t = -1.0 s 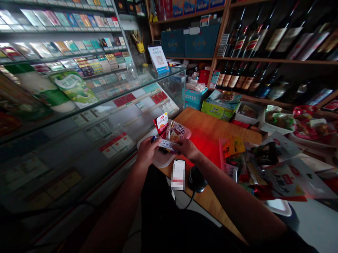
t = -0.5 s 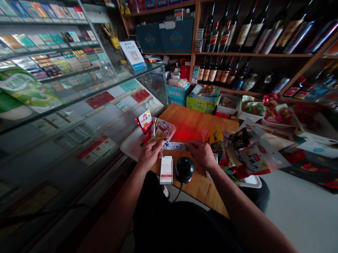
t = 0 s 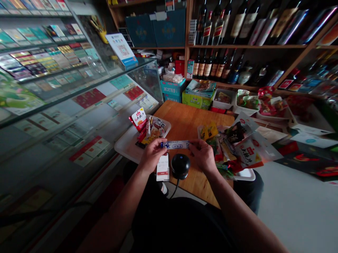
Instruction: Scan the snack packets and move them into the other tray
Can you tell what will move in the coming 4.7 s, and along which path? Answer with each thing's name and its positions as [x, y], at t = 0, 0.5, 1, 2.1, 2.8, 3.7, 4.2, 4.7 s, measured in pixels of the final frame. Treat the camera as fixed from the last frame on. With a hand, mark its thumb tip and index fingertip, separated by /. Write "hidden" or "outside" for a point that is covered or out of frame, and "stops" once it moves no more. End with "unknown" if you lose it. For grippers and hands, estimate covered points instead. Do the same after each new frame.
blue and white snack stick: [176, 145] [177, 147] [178, 146] [185, 148] [185, 149] [213, 152] [234, 152] hidden
left hand: [168, 149]/[166, 141] [169, 150]/[167, 150] [171, 146]/[168, 148] [179, 151]/[179, 146] [178, 149]/[178, 146] [204, 145]/[205, 146] [227, 143]/[227, 143] [234, 152]/[236, 146]
right hand: [189, 145]/[189, 143] [187, 148]/[188, 149] [188, 149]/[187, 149] [196, 149]/[194, 148] [196, 149]/[194, 149] [228, 160]/[225, 159] [246, 165]/[246, 166] [245, 165]/[242, 164]

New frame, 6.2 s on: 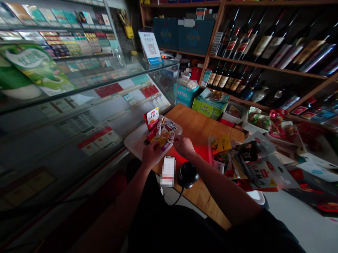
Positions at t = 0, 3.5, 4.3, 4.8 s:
clear snack packet with yellow end: [165, 136] [166, 132] [186, 145] [187, 149]
left hand: [160, 146]/[161, 146] [163, 143]/[163, 143] [181, 143]/[178, 143] [183, 149]/[180, 149]

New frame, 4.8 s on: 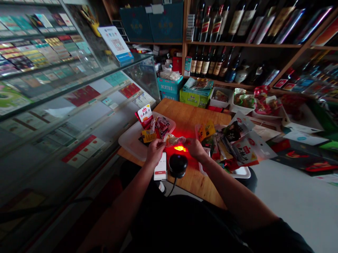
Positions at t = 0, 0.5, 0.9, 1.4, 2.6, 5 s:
clear snack packet with yellow end: [175, 141] [179, 144] [180, 140] [203, 143] [268, 189] [241, 172]
left hand: [167, 143]/[165, 143] [170, 144]/[167, 145] [170, 141]/[168, 140] [193, 145]/[192, 146] [247, 189]/[250, 181] [152, 137]/[152, 136]
right hand: [181, 143]/[181, 145] [185, 146]/[182, 145] [187, 143]/[185, 145] [214, 148]/[213, 148] unknown

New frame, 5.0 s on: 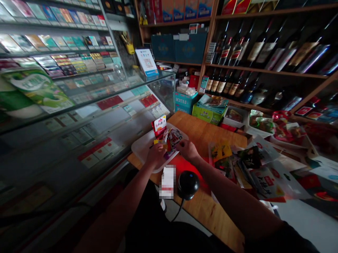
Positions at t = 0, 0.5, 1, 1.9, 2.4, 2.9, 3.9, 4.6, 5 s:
long white snack stick: [166, 136] [165, 136] [161, 137] [183, 149] [191, 158] [192, 160] [197, 157] [196, 162] [194, 161]
left hand: [165, 149]/[165, 148] [163, 143]/[164, 139] [159, 140]/[159, 141] [173, 152]/[171, 143] [186, 161]/[184, 154] [187, 159]/[185, 156] [194, 159]/[192, 156] [190, 161]/[190, 162] [188, 159]/[188, 158]
right hand: [177, 146]/[178, 149] [160, 139]/[160, 138] unknown

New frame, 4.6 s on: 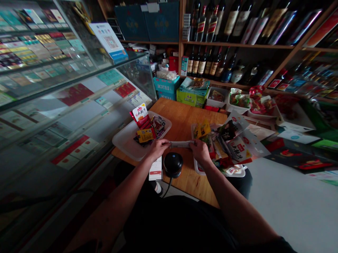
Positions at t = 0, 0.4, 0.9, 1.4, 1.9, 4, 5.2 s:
long white snack stick: [180, 144] [179, 143] [195, 140] [216, 136] [218, 138] hidden hidden
left hand: [171, 144]/[172, 145] [169, 142]/[170, 141] [188, 130]/[192, 129] [210, 129]/[214, 126] [207, 157]/[212, 159] [171, 160]/[171, 170] [137, 111]/[138, 114]
right hand: [191, 143]/[189, 145] [190, 145]/[188, 145] [202, 150]/[200, 150] [221, 147]/[219, 147] [224, 148]/[222, 147] [161, 169]/[158, 173] [163, 149]/[164, 157]

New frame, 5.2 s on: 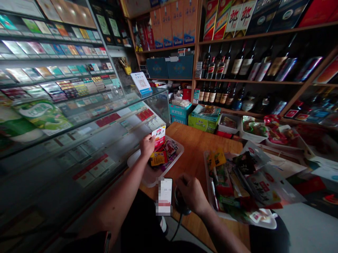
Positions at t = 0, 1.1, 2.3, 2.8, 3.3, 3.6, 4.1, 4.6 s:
red and white snack pouch: [158, 136] [188, 157] [189, 161] [187, 163] [192, 159] [212, 161] [247, 166] hidden
left hand: [155, 137]/[155, 139] [179, 164]/[178, 165] [178, 164]/[178, 163] [177, 167]/[177, 167] [184, 163]/[183, 161] [201, 162]/[200, 160] [230, 170]/[232, 164] [237, 200]/[236, 183]
right hand: [178, 179]/[178, 188] [198, 167]/[195, 169] [198, 174]/[193, 175] [196, 176]/[193, 178] [201, 173]/[199, 174] [215, 176]/[218, 183] [248, 183]/[256, 199] [232, 190]/[233, 195]

